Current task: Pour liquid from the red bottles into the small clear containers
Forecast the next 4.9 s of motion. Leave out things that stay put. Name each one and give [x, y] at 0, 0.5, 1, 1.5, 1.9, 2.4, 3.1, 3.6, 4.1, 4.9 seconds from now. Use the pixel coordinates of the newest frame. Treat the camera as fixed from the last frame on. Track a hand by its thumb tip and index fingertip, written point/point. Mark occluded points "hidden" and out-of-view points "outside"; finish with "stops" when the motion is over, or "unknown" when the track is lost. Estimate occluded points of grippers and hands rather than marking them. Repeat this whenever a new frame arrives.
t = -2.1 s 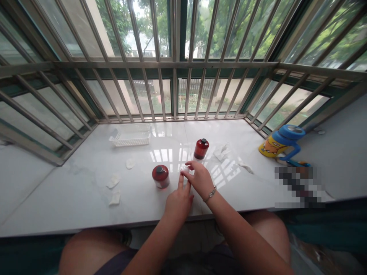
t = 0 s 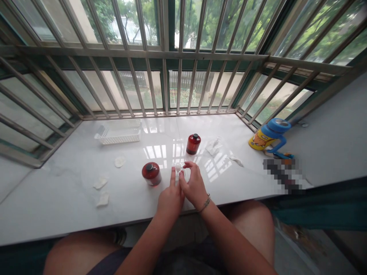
right hand: [183, 173]/[185, 162] [183, 174]/[187, 160] [181, 175]/[185, 165] [181, 176]/[186, 164] [178, 177]/[186, 164] [178, 177]/[188, 162] [178, 177]/[190, 159] [179, 167]/[185, 152] [183, 166]/[193, 150] [182, 168]/[193, 152]

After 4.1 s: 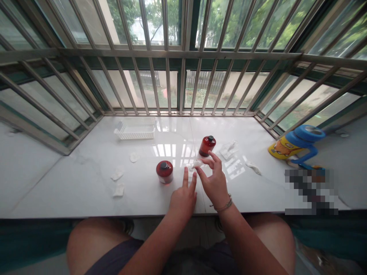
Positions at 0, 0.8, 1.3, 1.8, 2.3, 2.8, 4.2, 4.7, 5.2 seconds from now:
black bottle cap: [164, 165] [164, 165] [164, 165] [164, 165] [164, 165] [164, 165] [167, 172] stops
white pump top: [198, 163] [197, 165] [229, 173] [264, 173] [259, 172] hidden [259, 173] stops
left hand: [193, 194]/[195, 173] [192, 194]/[195, 173] [193, 192]/[194, 174] [194, 191]/[194, 174] [184, 200]/[189, 195] [167, 175]/[155, 162] [174, 179]/[163, 168] [172, 179]/[165, 170] [171, 179]/[163, 171]
right hand: [198, 167]/[209, 152] [196, 169]/[209, 154] [225, 174]/[239, 163] [260, 171]/[272, 167] [255, 172]/[256, 169] [236, 176]/[236, 172] [166, 181]/[165, 169] [166, 178]/[165, 170] [165, 178]/[165, 168]

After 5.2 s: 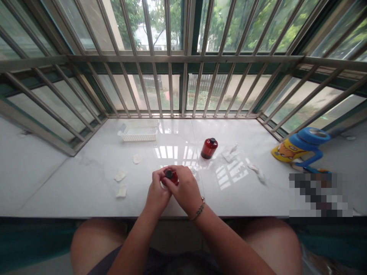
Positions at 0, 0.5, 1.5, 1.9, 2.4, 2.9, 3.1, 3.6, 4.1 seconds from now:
black bottle cap: [169, 174] [169, 174] [216, 171] [241, 181] [245, 180] stops
left hand: [173, 180]/[166, 172] [172, 180]/[166, 170] [177, 182]/[165, 174] [177, 182]/[165, 173] [177, 181]/[166, 169] [177, 181]/[165, 167] [178, 181]/[168, 168] [178, 185]/[167, 170] [178, 187]/[167, 172]
right hand: [167, 179]/[167, 169] [168, 178]/[167, 168] [216, 174]/[217, 172] [241, 178]/[243, 183] [222, 177]/[222, 176] [201, 186]/[199, 185] [202, 188]/[200, 187] [196, 183]/[199, 171] [191, 185]/[194, 168]

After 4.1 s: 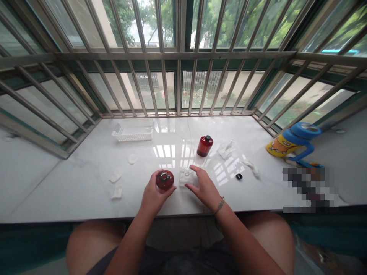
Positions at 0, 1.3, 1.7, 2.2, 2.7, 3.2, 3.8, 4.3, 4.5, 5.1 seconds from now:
red bottle: [165, 181] [202, 195] [217, 185] [217, 184] [217, 185] [217, 185] [207, 190] [202, 191] stops
small clear square container: [186, 179] [187, 178] [187, 177] [187, 188] [186, 191] [185, 193] [178, 193] [178, 197] stops
left hand: [174, 187]/[163, 171] [186, 202]/[182, 185] [190, 186]/[185, 164] [188, 195]/[187, 178] [187, 199]/[184, 181] [186, 201]/[181, 183] [181, 200]/[173, 183] [183, 202]/[175, 183] [183, 203]/[177, 186] [184, 204]/[178, 187]
right hand: [187, 184]/[190, 167] [193, 202]/[204, 184] [207, 188]/[221, 177] [206, 187]/[219, 176] [206, 187]/[219, 176] [206, 187]/[219, 175] [202, 195]/[208, 176] [204, 196]/[199, 177] [205, 196]/[198, 180] [209, 192]/[197, 179]

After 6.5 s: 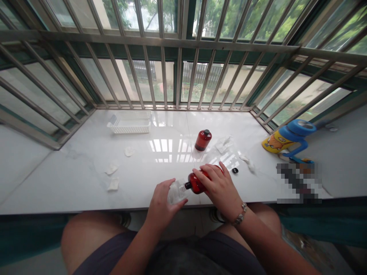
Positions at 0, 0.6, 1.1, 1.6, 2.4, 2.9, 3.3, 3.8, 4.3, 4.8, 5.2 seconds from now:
red bottle: [203, 180] [204, 180] [204, 180] [203, 180] [206, 179] [207, 178] [208, 178] stops

